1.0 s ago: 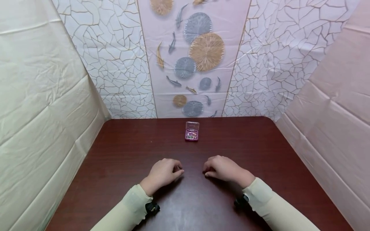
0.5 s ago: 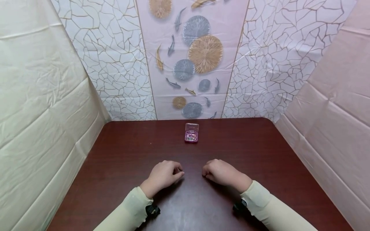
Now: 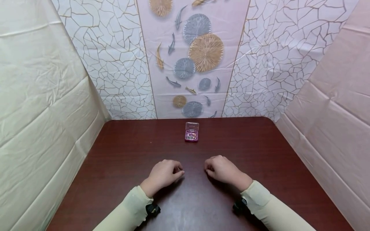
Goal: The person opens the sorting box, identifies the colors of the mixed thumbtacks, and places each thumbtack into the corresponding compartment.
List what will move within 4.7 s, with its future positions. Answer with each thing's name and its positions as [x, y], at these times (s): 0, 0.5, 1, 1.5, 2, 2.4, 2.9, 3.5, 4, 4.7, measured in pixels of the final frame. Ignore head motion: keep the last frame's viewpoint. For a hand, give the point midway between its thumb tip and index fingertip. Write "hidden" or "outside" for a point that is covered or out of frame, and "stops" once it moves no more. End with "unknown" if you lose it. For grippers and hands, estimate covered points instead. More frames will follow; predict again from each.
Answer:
left hand: [187, 171] [187, 171] [186, 171] [183, 170] [183, 168] [182, 167] [183, 154] [188, 124] [191, 124] [191, 135]
right hand: [210, 169] [209, 150] [206, 137] [199, 136] [199, 137] [201, 136] [207, 139] [200, 140] stops

